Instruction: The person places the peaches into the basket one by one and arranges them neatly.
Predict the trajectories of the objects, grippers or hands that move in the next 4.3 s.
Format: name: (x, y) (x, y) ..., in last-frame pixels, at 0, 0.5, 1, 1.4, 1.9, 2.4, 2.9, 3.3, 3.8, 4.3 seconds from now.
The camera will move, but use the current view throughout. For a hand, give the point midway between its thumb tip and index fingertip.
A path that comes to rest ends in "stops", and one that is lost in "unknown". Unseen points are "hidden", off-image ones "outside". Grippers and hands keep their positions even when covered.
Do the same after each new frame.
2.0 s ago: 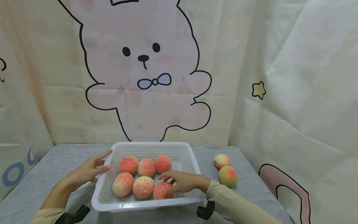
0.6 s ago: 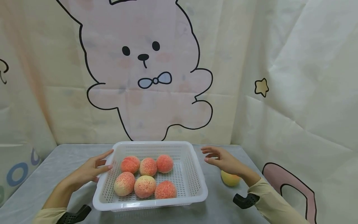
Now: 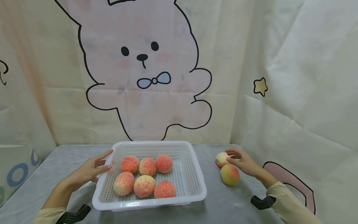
smooth yellow peach with red blush: (230, 175) (230, 175) (229, 174) (228, 174) (229, 170) (224, 161) (213, 156) (204, 156) (193, 159) (183, 162)
right hand: (229, 156) (237, 166) (232, 171) (231, 172) (233, 167) (228, 160) (216, 156) (207, 156) (195, 158) (184, 162)

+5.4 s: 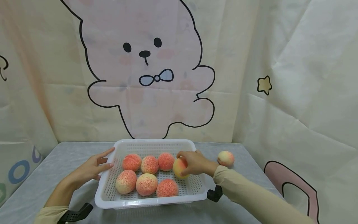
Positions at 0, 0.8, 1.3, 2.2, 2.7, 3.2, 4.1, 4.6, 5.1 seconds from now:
right hand: (180, 167) (182, 168) (181, 165) (197, 148) (209, 145) (218, 146) (233, 152) (224, 156) (219, 159)

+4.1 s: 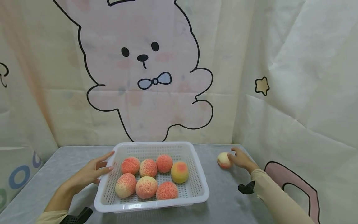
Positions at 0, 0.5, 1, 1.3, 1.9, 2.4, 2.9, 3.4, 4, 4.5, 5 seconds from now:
speckled cream and pink peach: (225, 161) (221, 161) (218, 162) (217, 159) (214, 151) (209, 148) (201, 148) (190, 153) (177, 159) (169, 164) (168, 169)
right hand: (232, 153) (224, 157) (218, 160) (217, 157) (214, 149) (210, 146) (201, 146) (189, 152) (176, 159) (168, 164) (166, 170)

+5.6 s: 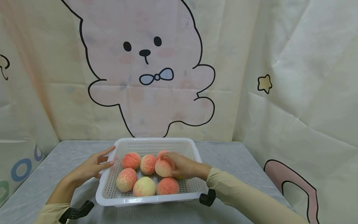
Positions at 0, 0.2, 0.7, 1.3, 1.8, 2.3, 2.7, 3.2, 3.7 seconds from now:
right hand: (166, 167) (165, 169) (166, 171) (166, 164) (176, 155) (186, 145) (195, 142) (201, 144) (202, 145)

